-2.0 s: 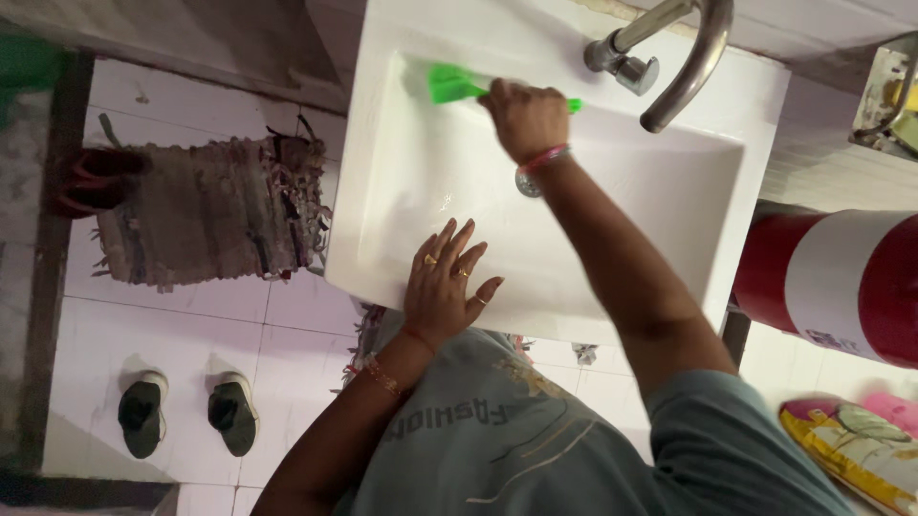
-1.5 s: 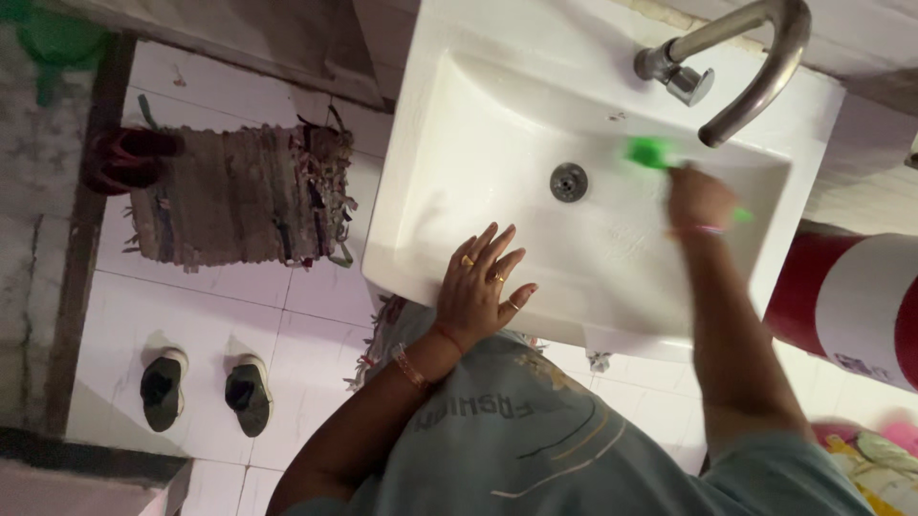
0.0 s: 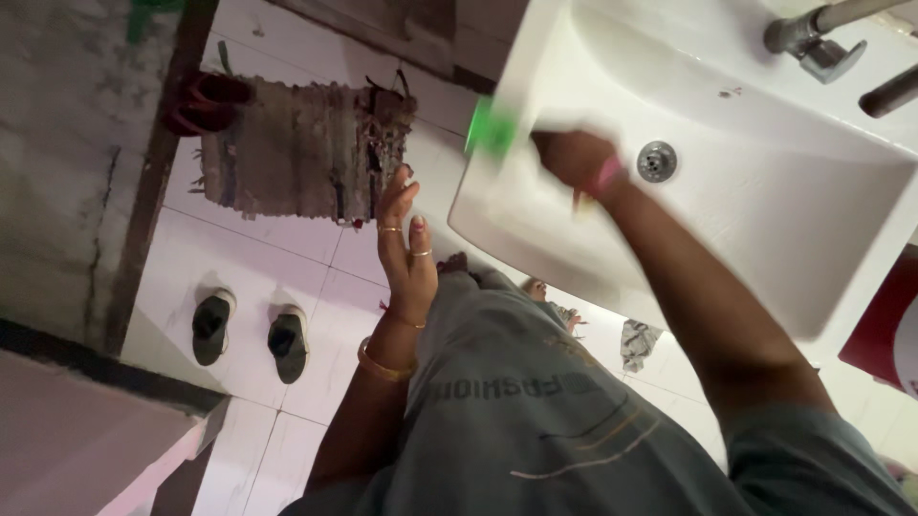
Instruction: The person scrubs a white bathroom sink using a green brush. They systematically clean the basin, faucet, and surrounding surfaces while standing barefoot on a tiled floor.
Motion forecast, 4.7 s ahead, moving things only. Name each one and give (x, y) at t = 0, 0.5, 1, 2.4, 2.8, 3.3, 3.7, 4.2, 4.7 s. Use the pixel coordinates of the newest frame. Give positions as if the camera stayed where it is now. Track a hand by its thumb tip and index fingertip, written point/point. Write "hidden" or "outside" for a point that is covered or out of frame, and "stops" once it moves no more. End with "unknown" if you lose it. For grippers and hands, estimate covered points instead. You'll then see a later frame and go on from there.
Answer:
green scrub brush: (516, 138) (561, 256) (601, 281) (598, 229) (797, 336) (826, 353) (815, 330) (802, 244) (765, 172)
left hand: (415, 213)/(416, 182) (440, 200)/(438, 170) (492, 226)/(484, 192) (508, 257)/(503, 208) (514, 257)/(511, 210) (561, 279)/(572, 234) (587, 282)/(596, 238) (560, 277)/(555, 235) (548, 256)/(541, 213)
right hand: (532, 146)/(530, 146) (579, 276)/(581, 274) (618, 310)/(614, 303) (616, 257)/(607, 251) (778, 339)/(767, 341) (810, 359)/(777, 358) (804, 342)/(809, 340) (790, 258)/(782, 249) (751, 194)/(746, 181)

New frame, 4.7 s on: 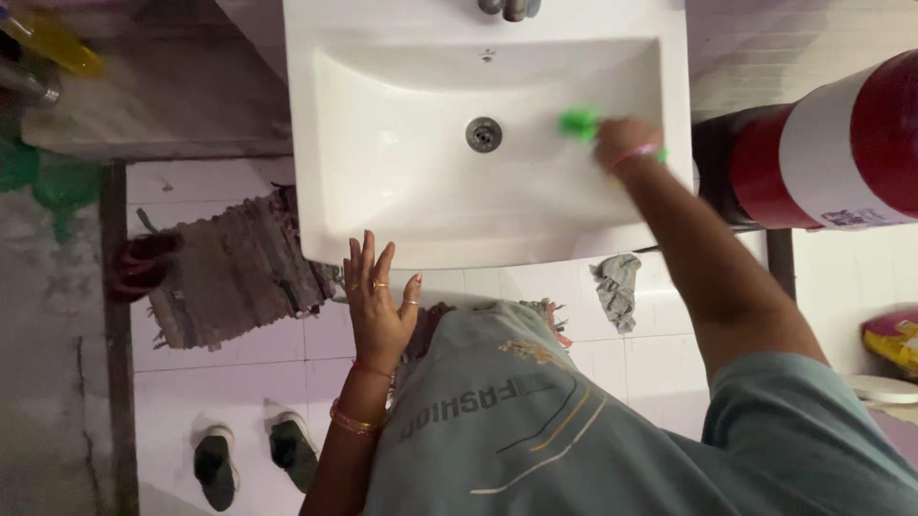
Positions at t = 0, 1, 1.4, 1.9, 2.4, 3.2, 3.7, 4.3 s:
green scrub brush: (598, 130) (663, 73) (498, 66) (613, 55) (566, 12) (635, 10) outside outside
left hand: (418, 276)/(392, 244) (397, 272)/(377, 240) (409, 268)/(392, 236) (405, 259)/(383, 226) (469, 242)/(451, 211) (505, 220)/(487, 189) (464, 239)/(442, 212) (448, 242)/(424, 216)
right hand: (596, 152)/(589, 143) (669, 100)/(675, 97) (535, 79)/(534, 80) (635, 61)/(635, 44) (599, 19)/(598, 16) (648, 15)/(641, 1) outside (571, 30)/outside

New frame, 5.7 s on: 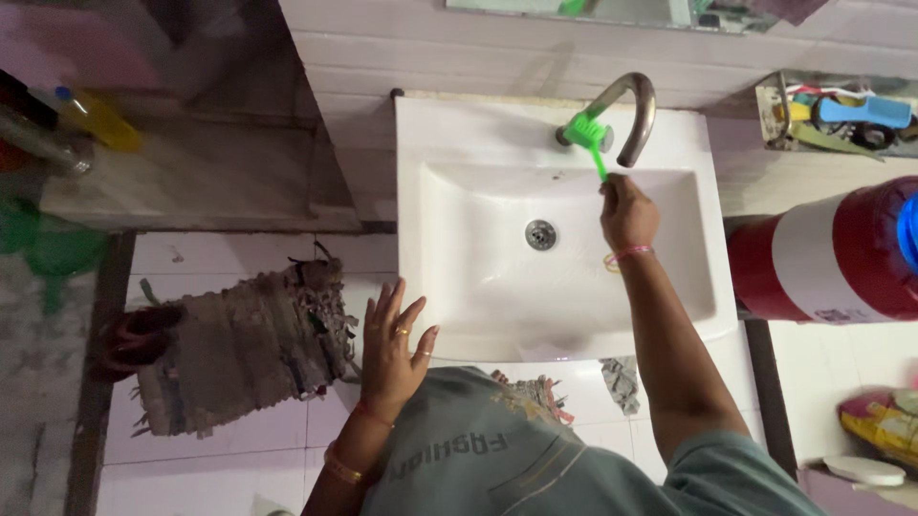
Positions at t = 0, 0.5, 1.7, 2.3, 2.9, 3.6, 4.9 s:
green scrub brush: (597, 156) (668, 118) (611, 152) (578, 172) (637, 196) (620, 153) (590, 78)
left hand: (434, 328)/(421, 299) (438, 330)/(425, 301) (440, 331)/(428, 303) (434, 335)/(422, 306) (475, 329)/(469, 298) (498, 337)/(492, 306) (512, 340)/(500, 311)
right hand: (611, 176)/(613, 178) (675, 152)/(661, 156) (605, 187)/(607, 190) (588, 196)/(583, 201) (633, 223)/(624, 231) (638, 166)/(623, 188) (626, 84)/(625, 120)

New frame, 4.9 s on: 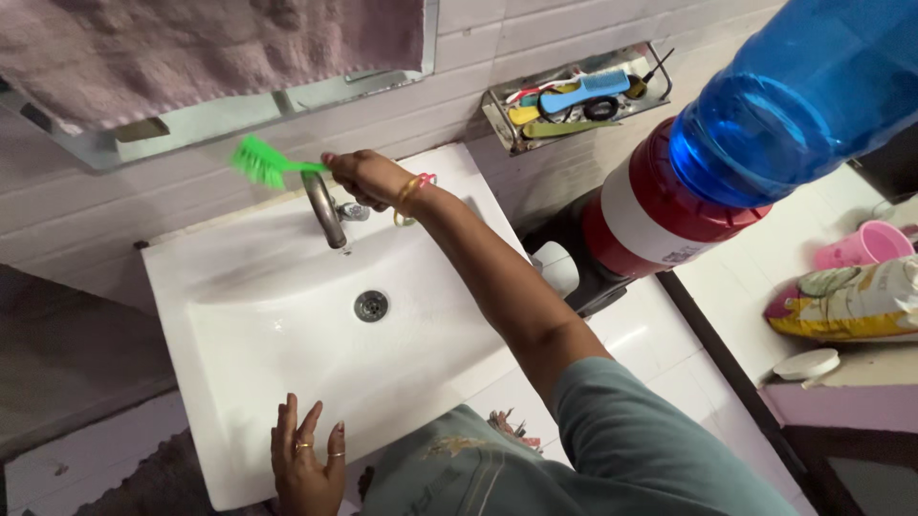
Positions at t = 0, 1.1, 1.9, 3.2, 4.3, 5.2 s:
green scrub brush: (296, 166) (359, 199) (367, 188) (370, 206) (367, 252) (376, 205)
left hand: (341, 428)/(320, 405) (335, 424)/(319, 397) (333, 427)/(318, 399) (315, 441)/(299, 414) (331, 427)/(318, 401) (344, 422)/(327, 395)
right hand: (332, 157)/(352, 185) (374, 193)/(378, 221) (390, 202)/(402, 231) (389, 248)/(386, 248) (383, 275)/(383, 277) (392, 204)/(392, 227)

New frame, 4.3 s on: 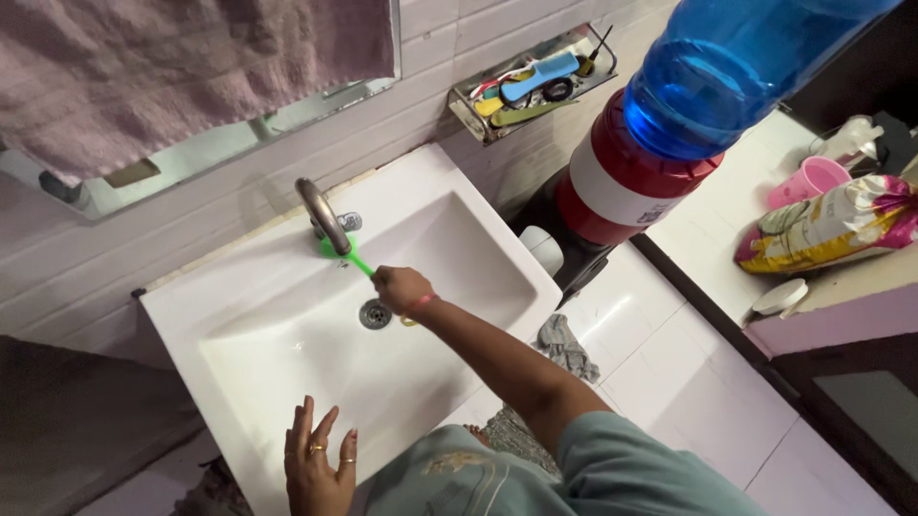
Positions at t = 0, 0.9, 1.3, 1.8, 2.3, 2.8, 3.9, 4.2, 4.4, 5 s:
green scrub brush: (356, 261) (355, 215) (374, 230) (407, 255) (407, 283) (413, 288) (324, 292) (440, 186) (394, 175) (406, 154)
left hand: (354, 433)/(337, 411) (366, 426)/(345, 405) (369, 424)/(348, 402) (367, 423)/(348, 402) (365, 422)/(346, 400) (362, 423)/(345, 401) (330, 436)/(306, 415) (333, 437)/(309, 419) stops
right hand: (375, 279)/(376, 282) (371, 211)/(375, 234) (389, 231)/(396, 246) (424, 264)/(425, 272) (427, 293)/(426, 302) (436, 300)/(435, 307) (359, 293)/(363, 299) (455, 195)/(454, 212) (408, 177)/(407, 187) (427, 157)/(431, 164)

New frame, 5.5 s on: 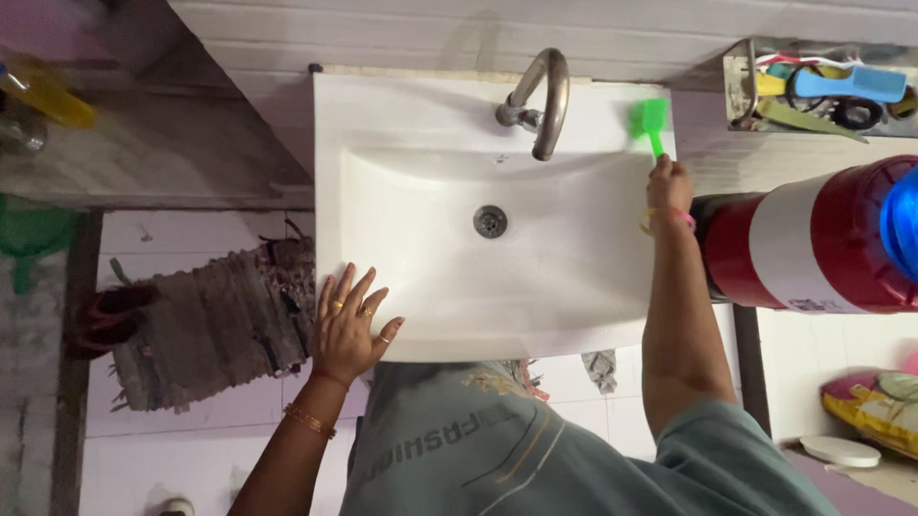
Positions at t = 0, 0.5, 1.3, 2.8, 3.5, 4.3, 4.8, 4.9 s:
green scrub brush: (656, 140) (578, 148) (447, 131) (361, 215) (377, 253) (522, 348) (588, 376) (662, 381)
left hand: (401, 317)/(384, 290) (403, 317)/(385, 290) (401, 318)/(384, 292) (397, 323)/(371, 270) (303, 333)/(268, 278) (379, 335)/(362, 284) (389, 334)/(376, 285) (390, 335)/(381, 288)
right hand: (652, 150)/(637, 171) (615, 159)/(605, 181) (481, 145)/(475, 155) (393, 206)/(405, 221) (415, 262)/(414, 265) (582, 385)/(577, 378) (612, 410)/(604, 429) (651, 413)/(637, 433)

